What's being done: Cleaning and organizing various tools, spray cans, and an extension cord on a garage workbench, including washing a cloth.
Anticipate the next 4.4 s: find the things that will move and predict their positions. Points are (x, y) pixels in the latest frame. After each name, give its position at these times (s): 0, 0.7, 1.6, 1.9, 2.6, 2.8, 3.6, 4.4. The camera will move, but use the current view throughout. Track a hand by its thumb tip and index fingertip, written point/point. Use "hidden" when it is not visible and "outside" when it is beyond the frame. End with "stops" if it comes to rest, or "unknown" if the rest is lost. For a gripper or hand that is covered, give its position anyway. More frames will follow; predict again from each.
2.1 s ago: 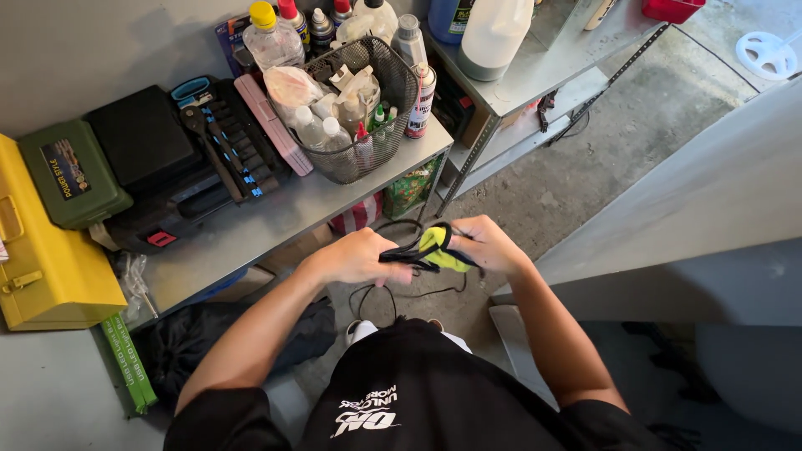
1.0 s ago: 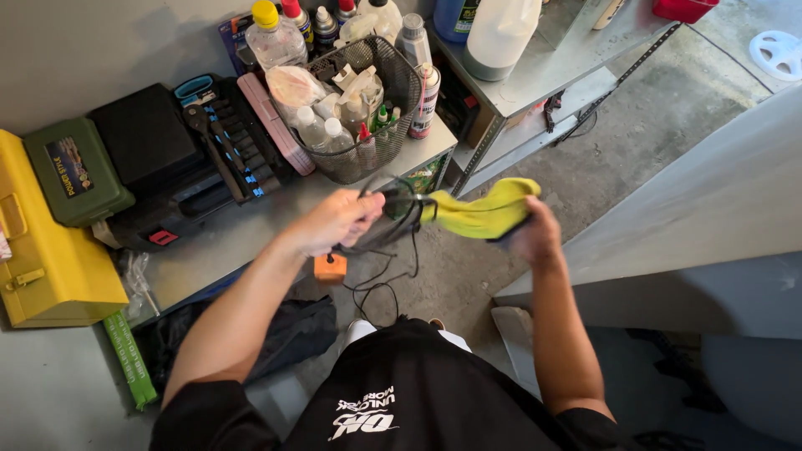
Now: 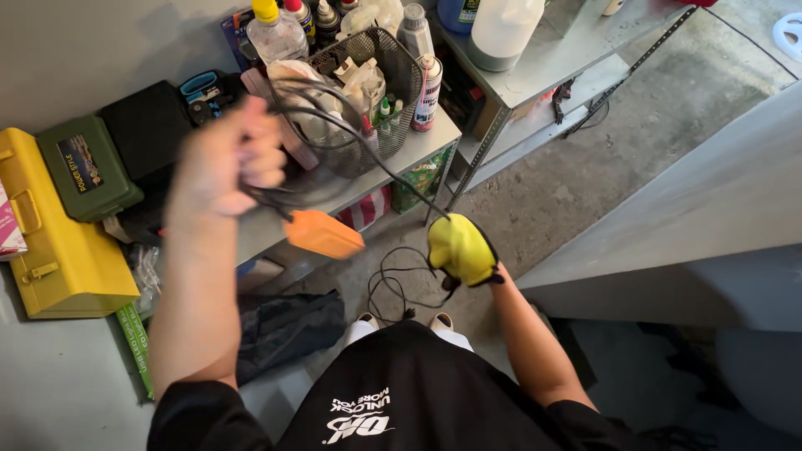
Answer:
black extension cord with orange power strip: (307, 157) (348, 201) (394, 235) (397, 269) (378, 228) (378, 209) (388, 134) (401, 167)
yellow and gray microfiber cloth: (461, 249) (456, 293) (462, 295) (464, 275) (533, 214) (513, 234) (485, 279) (517, 183)
left hand: (250, 101)/(246, 138) (350, 167)/(346, 193) (401, 253)/(387, 252) (398, 307)/(394, 290) (364, 249)/(353, 247) (382, 241)/(366, 234) (401, 151)/(382, 165) (387, 182)/(369, 198)
right hand: (447, 258)/(448, 234) (448, 281)/(439, 278) (461, 275)/(453, 275) (469, 244)/(458, 248) (519, 214)/(490, 202) (474, 256)/(460, 233) (482, 261)/(474, 261) (542, 147)/(531, 148)

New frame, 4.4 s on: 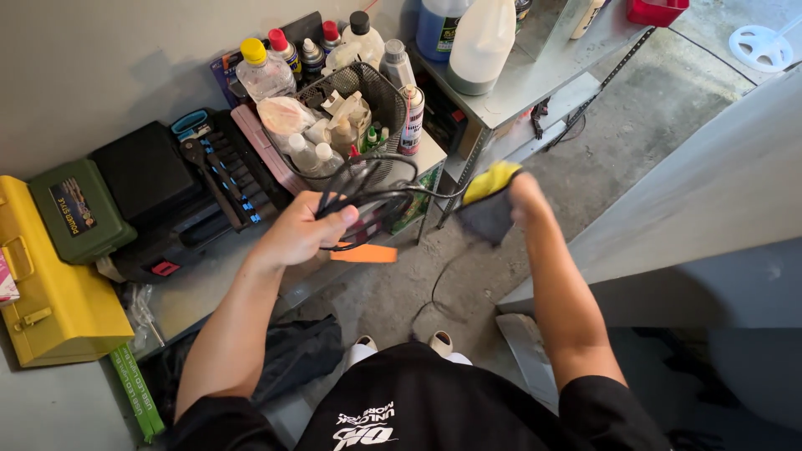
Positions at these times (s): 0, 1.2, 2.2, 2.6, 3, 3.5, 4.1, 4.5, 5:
black extension cord with orange power strip: (366, 200) (348, 165) (384, 203) (403, 225) (400, 237) (390, 266) (407, 221) (398, 224) (409, 203)
yellow and gray microfiber cloth: (489, 200) (456, 297) (492, 265) (496, 221) (461, 254) (438, 218) (440, 211) (457, 248) (401, 260)
left hand: (353, 217)/(337, 233) (329, 139)/(326, 171) (394, 242)/(378, 233) (405, 230)/(393, 234) (405, 230)/(391, 238) (421, 208)/(414, 233) (416, 207)/(412, 220) (405, 189)/(405, 207) (423, 202)/(413, 218)
right hand: (509, 165)/(499, 167) (470, 289)/(455, 287) (497, 235)/(483, 231) (482, 220)/(488, 208) (452, 227)/(444, 227) (423, 237)/(437, 177) (420, 204)/(430, 178) (413, 235)/(419, 203) (416, 220)/(395, 227)

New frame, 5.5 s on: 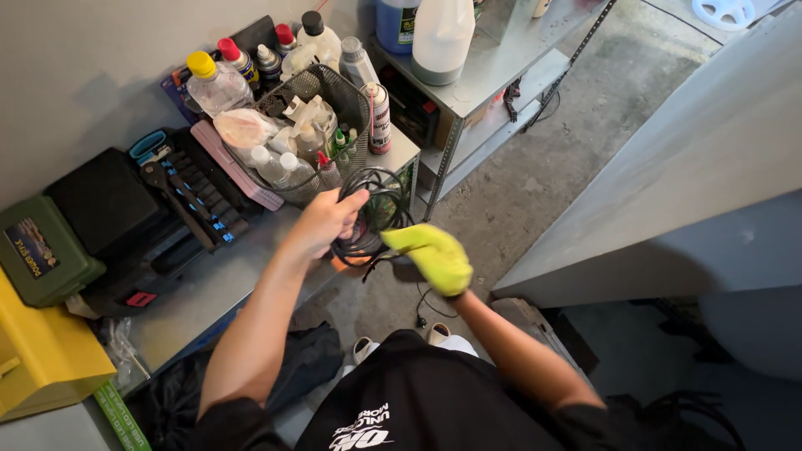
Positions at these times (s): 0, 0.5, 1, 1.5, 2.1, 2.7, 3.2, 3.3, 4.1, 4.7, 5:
black extension cord with orange power strip: (372, 215) (373, 175) (318, 140) (378, 166) (418, 246) (418, 249) (397, 272) (404, 271) (414, 234) (402, 223) (398, 220)
yellow and gray microfiber cloth: (432, 256) (431, 247) (440, 280) (455, 252) (475, 202) (487, 189) (411, 226) (418, 221) (476, 205) (425, 240) (449, 225)
left hand: (366, 193)/(353, 206) (355, 144)/(336, 165) (273, 89)/(270, 125) (390, 169)/(380, 180) (418, 237)/(422, 230) (402, 218)/(395, 235) (418, 213)/(407, 240) (419, 219)/(405, 242) (386, 191)/(397, 211) (407, 183)/(411, 197) (386, 177)/(384, 195)
right hand: (410, 248)/(402, 231) (413, 247)/(414, 224) (428, 277)/(421, 269) (440, 267)/(430, 250) (452, 197)/(450, 183) (486, 182)/(482, 170) (404, 229)/(406, 204) (407, 227)/(411, 202) (444, 253)/(435, 234) (409, 253)/(413, 221) (440, 242)/(440, 218)

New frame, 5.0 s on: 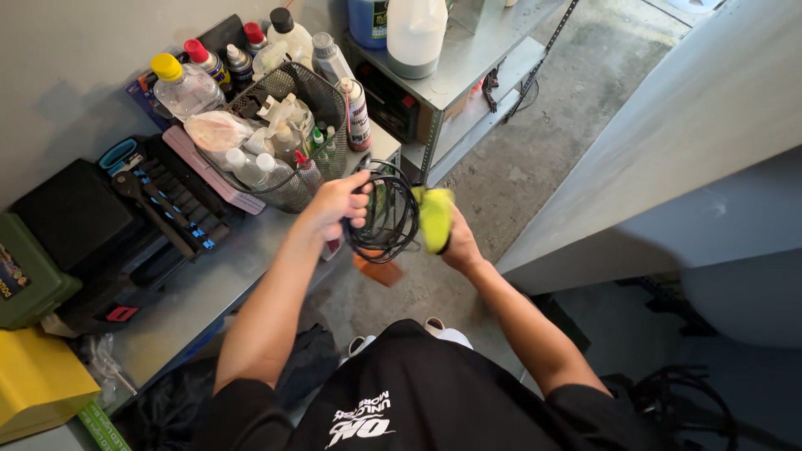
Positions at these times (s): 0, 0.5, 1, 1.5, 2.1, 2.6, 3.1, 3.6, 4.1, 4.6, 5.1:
black extension cord with orange power strip: (382, 215) (368, 248) (322, 196) (360, 191) (380, 256) (376, 255) (363, 242) (378, 269) (361, 223) (323, 215) (347, 181)
yellow and gray microfiber cloth: (435, 218) (416, 208) (467, 246) (424, 271) (386, 245) (440, 197) (466, 193) (369, 215) (390, 212) (418, 257) (436, 235)
left hand: (368, 173)/(367, 191) (395, 213)/(381, 228) (283, 149)/(280, 177) (344, 158)/(343, 181) (378, 230)/(389, 236) (355, 219)/(353, 240) (353, 201)/(344, 224) (367, 203)/(377, 200) (370, 222)/(362, 227) (274, 179)/(275, 205) (310, 164)/(314, 189)
right hand: (427, 235)/(425, 212) (394, 234)/(395, 191) (467, 231)/(464, 223) (401, 268)/(412, 265) (395, 251)/(388, 240) (487, 169)/(447, 170) (491, 237)/(486, 212) (373, 243)/(366, 190) (380, 214)/(380, 189) (426, 261)/(413, 251) (426, 213)/(423, 215)

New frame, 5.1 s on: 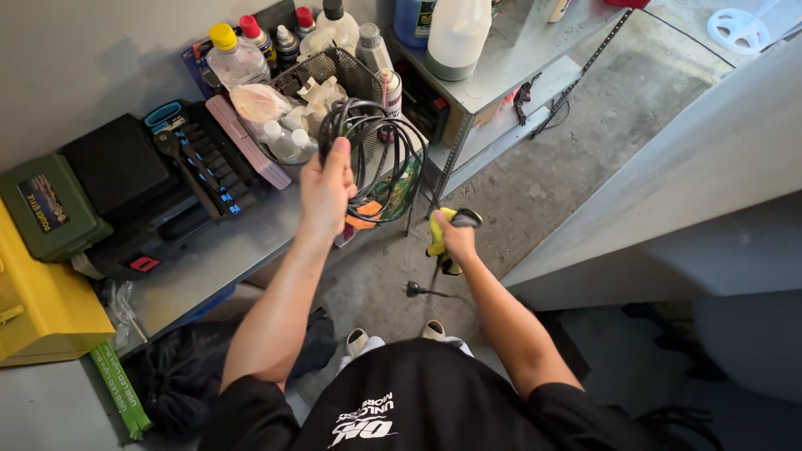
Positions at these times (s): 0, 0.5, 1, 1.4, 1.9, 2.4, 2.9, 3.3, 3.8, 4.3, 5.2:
black extension cord with orange power strip: (372, 163) (390, 169) (412, 255) (405, 240) (399, 268) (404, 230) (360, 194) (379, 188) (407, 257) (416, 258) (406, 237)
yellow and gray microfiber cloth: (449, 234) (428, 273) (431, 245) (492, 179) (400, 224) (438, 225) (428, 272) (434, 268) (421, 234) (439, 215) (429, 227)
left hand: (340, 142)/(340, 167) (407, 182)/(399, 178) (417, 274)/(426, 241) (406, 238)/(408, 226) (402, 241)/(408, 217) (409, 231)/(400, 227) (345, 180)/(342, 183) (391, 181)/(380, 184) (413, 245)/(420, 218) (410, 255)/(421, 224) (403, 252)/(401, 240)
right hand: (442, 212)/(438, 214) (409, 272)/(427, 267) (416, 249)/(421, 241) (523, 175)/(511, 167) (403, 248)/(391, 218) (415, 219)/(421, 192) (425, 259)/(421, 254) (428, 268)/(428, 264) (416, 246)/(411, 234) (441, 209)/(436, 198) (409, 227)/(410, 204)

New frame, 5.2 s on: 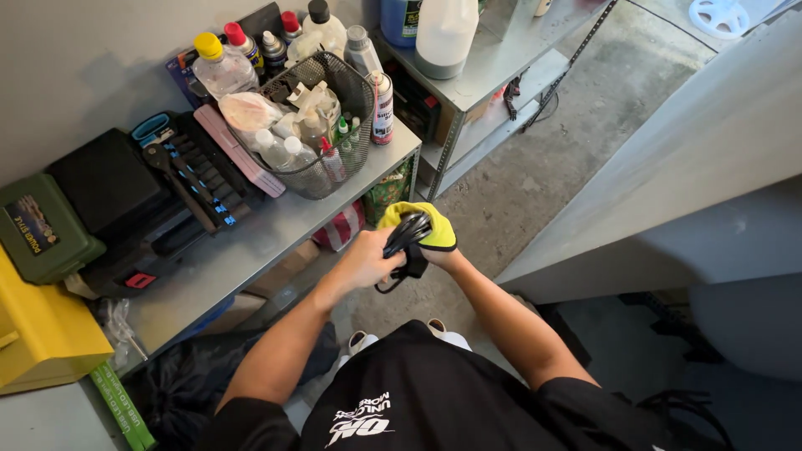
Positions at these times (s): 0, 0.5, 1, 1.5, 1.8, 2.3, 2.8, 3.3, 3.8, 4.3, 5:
black extension cord with orange power strip: (403, 241) (392, 235) (380, 231) (346, 228) (331, 217) (306, 214) (310, 203) (240, 195) (66, 200) (60, 204) (19, 178)
yellow and gray microfiber cloth: (426, 229) (431, 219) (414, 213) (412, 175) (410, 204) (370, 216) (390, 224) (327, 270) (231, 204) (207, 201) (175, 161)
left hand: (401, 256)/(398, 243) (388, 249)/(391, 236) (361, 222)/(361, 226) (310, 221)/(311, 231) (287, 209)/(284, 233) (271, 200)/(271, 214) (264, 178)/(263, 197) (155, 188)/(166, 208) outside outside/(11, 235) (49, 190)/(31, 182)
right hand: (405, 230)/(406, 207) (405, 225)/(405, 198) (389, 209)/(390, 191) (439, 145)/(398, 154) (409, 191)/(380, 181) (356, 225)/(352, 216) (410, 181)/(388, 185) (344, 244)/(321, 235) (209, 181)/(198, 169) (160, 156)/(173, 159) (110, 118)/(125, 119)

